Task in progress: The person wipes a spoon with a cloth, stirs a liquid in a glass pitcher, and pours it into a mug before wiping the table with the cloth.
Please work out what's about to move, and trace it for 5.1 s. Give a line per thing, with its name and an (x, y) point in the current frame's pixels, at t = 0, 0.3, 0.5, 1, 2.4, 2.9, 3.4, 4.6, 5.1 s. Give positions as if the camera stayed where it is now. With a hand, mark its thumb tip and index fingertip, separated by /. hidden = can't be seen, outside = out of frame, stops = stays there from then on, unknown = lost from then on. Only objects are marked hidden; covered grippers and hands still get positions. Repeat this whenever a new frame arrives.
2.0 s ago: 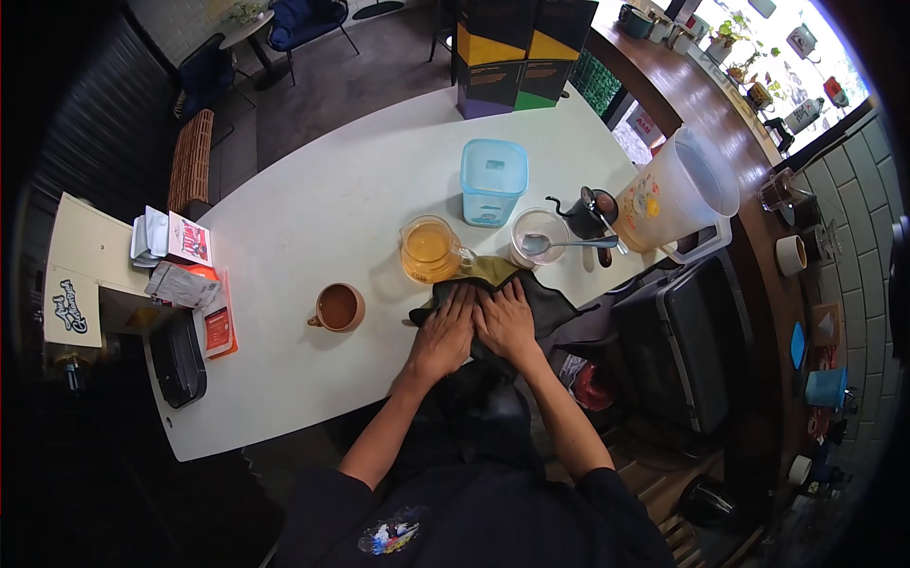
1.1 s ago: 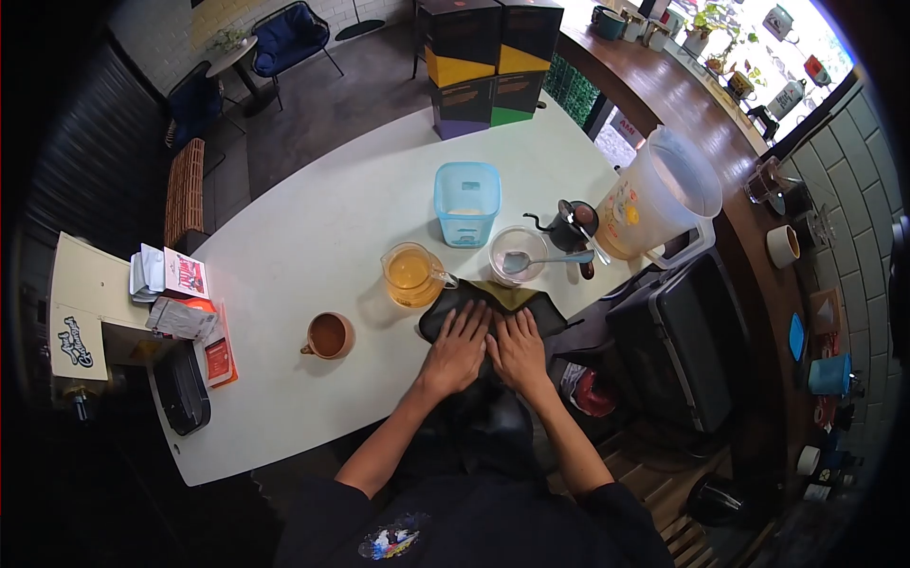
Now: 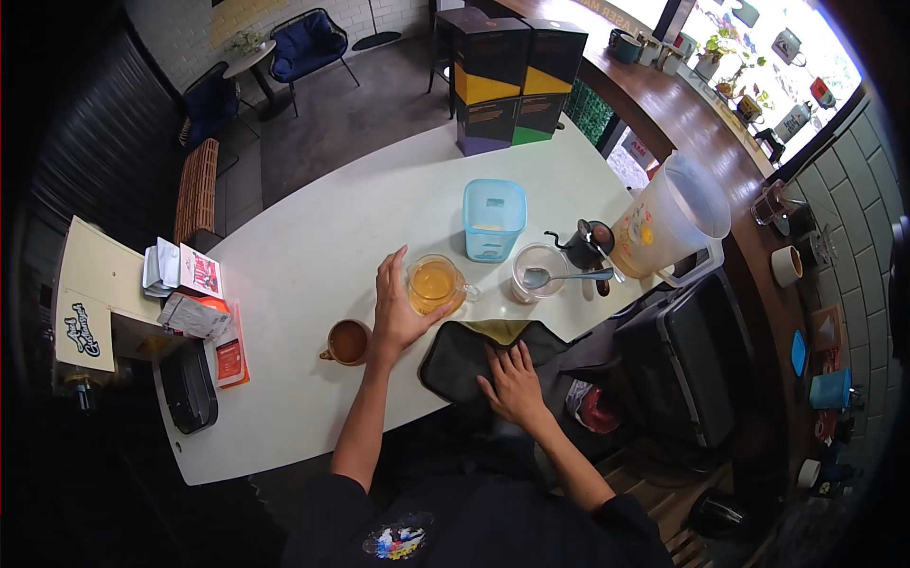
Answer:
dark gray and olive cloth: (483, 361) (485, 358) (487, 357) (486, 341) (464, 351) (476, 310) (472, 363) (463, 346) (484, 361)
small glass pitcher of yellow liquid: (434, 285) (435, 283) (433, 283) (387, 280) (356, 300) (354, 306) (385, 294) (356, 319) (411, 282)
left hand: (443, 298)/(406, 249) (462, 296)/(429, 255) (459, 292)/(429, 257) (414, 286)/(379, 249) (380, 305)/(343, 268) (377, 308)/(339, 273) (408, 298)/(373, 263) (379, 320)/(334, 286) (435, 282)/(399, 254)
right hand: (479, 377)/(490, 343) (477, 370)/(488, 340) (476, 369)/(487, 340) (458, 343)/(469, 315) (445, 378)/(454, 340) (442, 313)/(453, 277) (460, 392)/(470, 353) (444, 374)/(452, 333) (479, 390)/(492, 353)

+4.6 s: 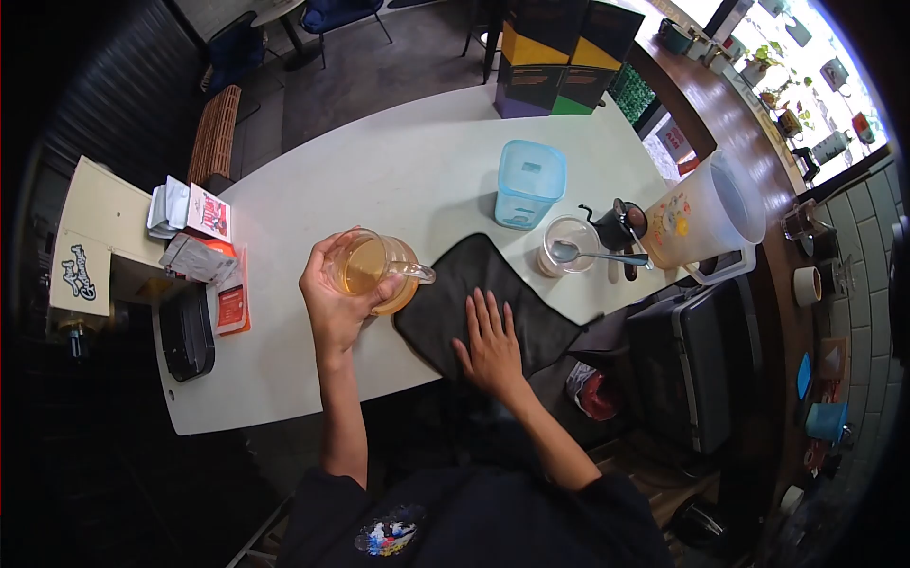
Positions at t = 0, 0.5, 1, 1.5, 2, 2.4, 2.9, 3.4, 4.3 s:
dark gray and olive cloth: (481, 312) (500, 330) (512, 319) (510, 311) (501, 307) (469, 314) (372, 315) (360, 280) (368, 270)
small glass pitcher of yellow liquid: (373, 271) (434, 238) (456, 235) stops
brown ceramic mug: (350, 285) (350, 285) (350, 285) (350, 285) (334, 295) (294, 294) (191, 310) (178, 338) (186, 306)
left hand: (399, 275)/(353, 233) (461, 241)/(426, 207) (481, 242)/(448, 205) (405, 302)/(361, 269) (384, 315)/(347, 267) (362, 317)/(341, 275) (273, 341)/(251, 302) (259, 354)/(236, 321) (259, 342)/(238, 309)
right hand: (457, 340)/(471, 298) (490, 361)/(510, 324) (499, 332)/(521, 297) (499, 332)/(515, 291) (491, 323)/(508, 281) (446, 324)/(474, 285) (347, 323)/(358, 277) (331, 282)/(349, 240) (345, 265)/(363, 221)

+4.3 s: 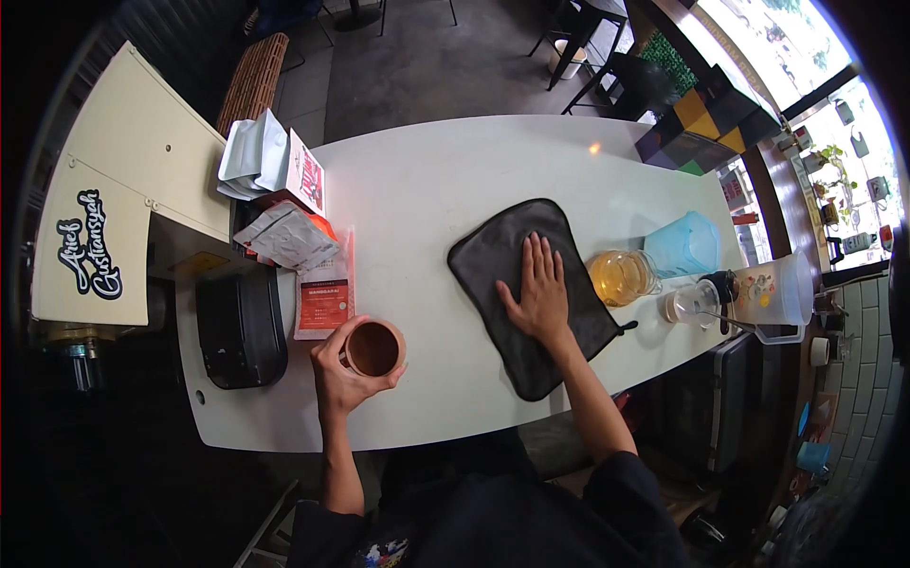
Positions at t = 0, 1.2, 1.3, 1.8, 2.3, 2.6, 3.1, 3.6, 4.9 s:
dark gray and olive cloth: (530, 294) (548, 252) (547, 241) (495, 280) (456, 275) (456, 243) (469, 367) (447, 229) (480, 395)
brown ceramic mug: (373, 349) (389, 352) (387, 354) (378, 364) (361, 386) (365, 387) (363, 388) (362, 393) (361, 410)
right hand: (501, 282)/(532, 239) (525, 231)/(561, 204) (525, 218)/(562, 194) (452, 273)/(480, 235) (432, 278)/(455, 242) (427, 233)/(450, 199) (456, 369)/(467, 332) (431, 215)/(441, 184) (468, 399)/(459, 369)

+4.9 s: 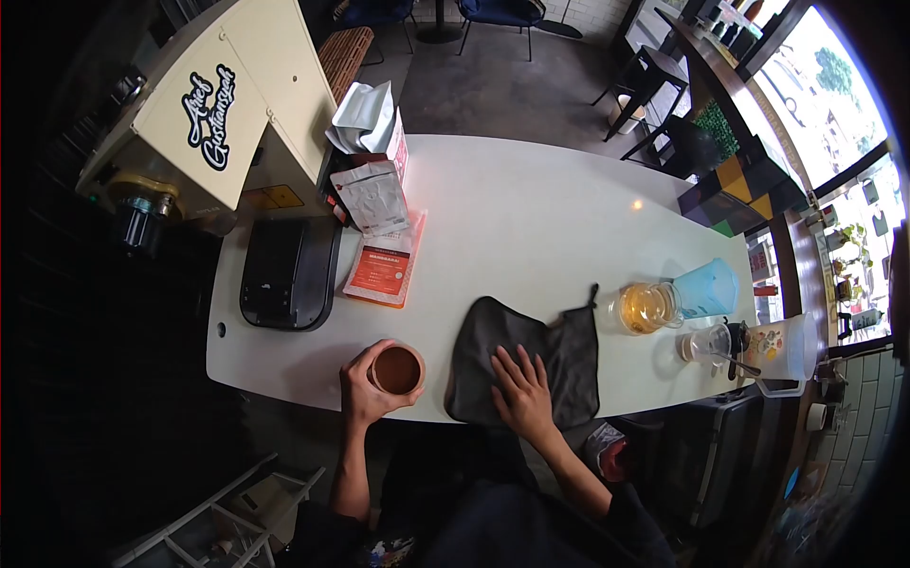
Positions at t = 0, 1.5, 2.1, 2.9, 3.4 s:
dark gray and olive cloth: (523, 366) (671, 485) outside outside hidden
brown ceramic mug: (395, 371) (523, 331) stops
left hand: (420, 388)/(393, 341) (545, 355)/(531, 307) (674, 543)/(685, 535) (657, 553)/(661, 548) (541, 405)/(544, 389)
right hand: (495, 387)/(495, 356) (662, 490)/(671, 470) outside (664, 543)/(668, 537) (582, 414)/(579, 408)

